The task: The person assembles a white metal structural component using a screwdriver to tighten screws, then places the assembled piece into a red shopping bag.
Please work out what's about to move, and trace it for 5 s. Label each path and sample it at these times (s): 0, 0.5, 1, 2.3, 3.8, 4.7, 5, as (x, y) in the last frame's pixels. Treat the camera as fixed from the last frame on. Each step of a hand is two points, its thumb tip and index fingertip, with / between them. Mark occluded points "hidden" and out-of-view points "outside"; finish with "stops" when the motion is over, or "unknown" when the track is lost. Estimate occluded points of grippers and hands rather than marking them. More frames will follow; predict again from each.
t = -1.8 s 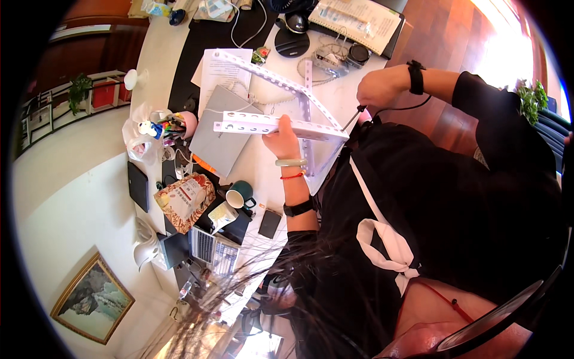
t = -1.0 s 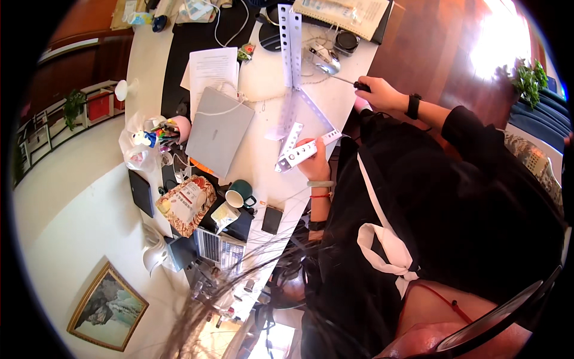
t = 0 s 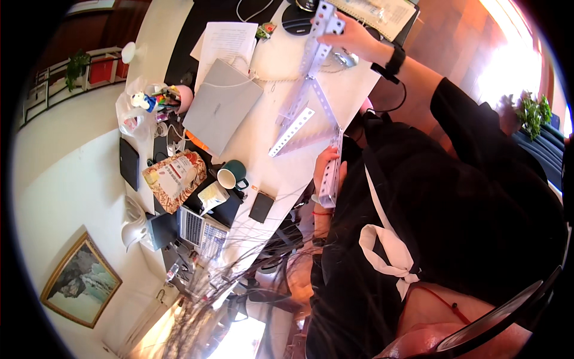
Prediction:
white perforated metal frame: (312, 99) (303, 116) (300, 120) (303, 117) (300, 120) (305, 121) (306, 115)
black-handled screwdriver: (344, 63) (318, 73) (290, 77) (321, 59) (305, 69) (387, 47) (387, 104)
left hand: (345, 163)/(337, 156) (336, 131)/(329, 124) (333, 146)/(328, 144) (325, 138)/(309, 131) (324, 151)/(315, 147) (313, 161)/(305, 161) (307, 154)/(300, 155)
right hand: (318, 39)/(313, 21) (324, 107)/(308, 74) (302, 111)/(289, 82) (321, 88)/(310, 68) (310, 97)/(305, 80) (381, 55)/(377, 54) (394, 106)/(389, 102)

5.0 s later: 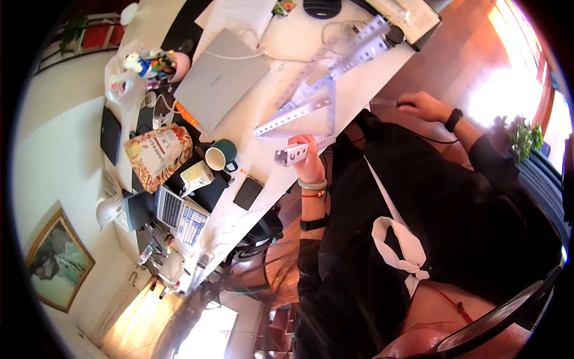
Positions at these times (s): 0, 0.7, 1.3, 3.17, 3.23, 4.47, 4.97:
black-handled screwdriver: (397, 103) (364, 126) (361, 128) (358, 138) (358, 139) (354, 135) (356, 130)
left hand: (312, 140)/(305, 141) (310, 137)/(307, 134) (311, 137)/(308, 134) (300, 135)/(298, 134) stops
right hand: (404, 107)/(400, 102) (375, 133)/(373, 127) (371, 130)/(371, 131) (357, 137)/(364, 142) (357, 138)/(362, 143) (359, 131)/(358, 133) (359, 129)/(366, 134)

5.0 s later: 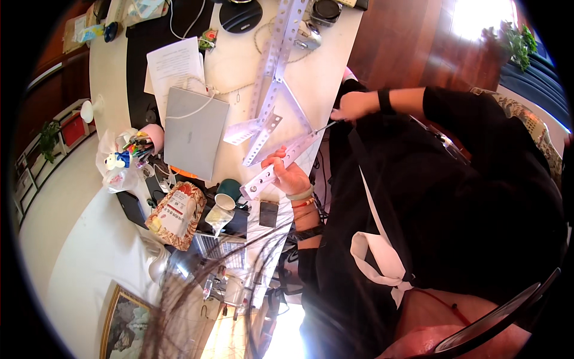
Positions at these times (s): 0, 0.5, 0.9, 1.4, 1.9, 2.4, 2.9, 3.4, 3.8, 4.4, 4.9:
white perforated metal frame: (273, 115) (278, 113) (279, 114) (276, 116) (268, 110) (264, 109) (265, 107) (253, 118) (256, 117) (266, 104) (264, 105)
black-handled screwdriver: (336, 122) (340, 127) (339, 121) (337, 101) (321, 78) (266, 87) (265, 74) (241, 89) (237, 86) (309, 36) (326, 86)
left hand: (276, 162)/(274, 161) (330, 160)/(324, 163) (332, 167)/(322, 169) (301, 178)/(292, 178) (296, 121)/(285, 120) (289, 127)/(282, 128) (302, 158)/(294, 160) (339, 127)/(326, 119) (318, 104)/(307, 94) (283, 139)/(277, 139) (281, 136)/(275, 130)
right hand: (338, 120)/(349, 122) (354, 127)/(352, 123) (351, 123)/(351, 114) (348, 104)/(347, 96) (330, 86)/(335, 80) (274, 104)/(280, 97) (276, 99)/(285, 90) (257, 123)/(265, 108) (246, 105)/(255, 109) (312, 55)/(320, 55) (336, 91)/(340, 85)

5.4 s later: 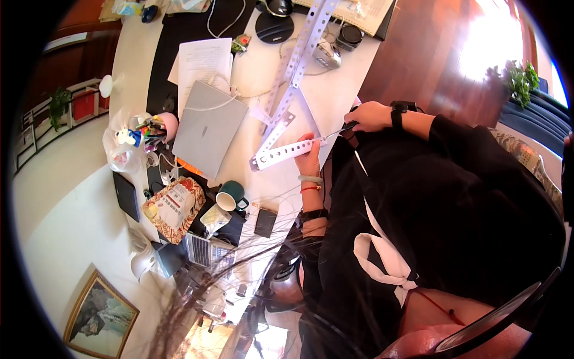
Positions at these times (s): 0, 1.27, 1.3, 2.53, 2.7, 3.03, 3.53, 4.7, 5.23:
black-handled screwdriver: (343, 129) (344, 132) (344, 131) (342, 116) (332, 121) (328, 125) (330, 124) (348, 131) (346, 132)
right hand: (356, 130)/(352, 123) (354, 133)/(350, 128) (353, 131)/(350, 128) (343, 127)/(347, 126) (331, 134)/(336, 137) (322, 138)/(327, 143) (324, 139)/(328, 143) (359, 136)/(356, 128) (349, 133)/(355, 137)

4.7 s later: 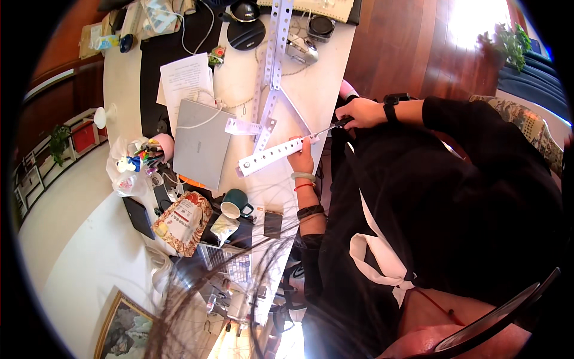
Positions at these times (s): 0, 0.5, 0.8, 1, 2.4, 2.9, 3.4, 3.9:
black-handled screwdriver: (337, 124) (337, 125) (334, 130) (338, 127) (333, 126) (335, 130) (326, 126) (319, 122)
right hand: (349, 127)/(345, 120) (339, 126)/(347, 128) (333, 128)/(342, 121) (340, 131)/(340, 125) (340, 127)/(338, 119) (338, 131)/(343, 130) (334, 131)/(337, 129) (317, 134)/(322, 141)

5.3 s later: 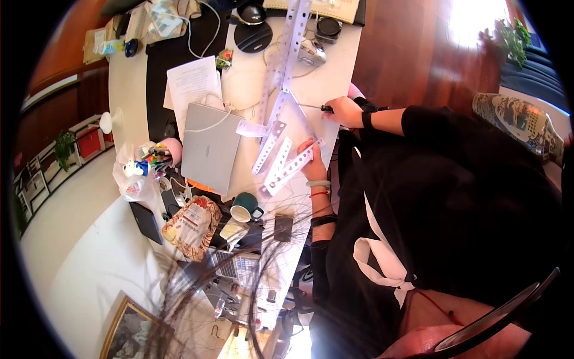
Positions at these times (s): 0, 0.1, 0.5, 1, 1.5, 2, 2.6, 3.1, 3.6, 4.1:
white perforated metal frame: (280, 121) (281, 118) (290, 120) (293, 111) (289, 113) (280, 119) stops
black-handled screwdriver: (324, 109) (324, 104) (326, 103) (319, 120) (317, 101) (330, 97) (357, 155) (344, 158) (337, 159) (334, 160)
left hand: (315, 145)/(310, 141) (319, 147)/(314, 143) (328, 154)/(321, 153) (333, 151)/(326, 151) (327, 145)/(321, 146) (320, 140)/(308, 130) (315, 130)/(314, 128) (310, 131)/(310, 127) (308, 130)/(309, 127) (305, 131)/(304, 128)
right hand: (325, 116)/(329, 112) (324, 113)/(330, 108) (328, 109)/(333, 105) (327, 119)/(325, 112) (326, 101)/(329, 95) (340, 101)/(341, 96) (361, 163)/(363, 157) (347, 162)/(348, 167) (338, 162)/(335, 169) (333, 167)/(337, 173)

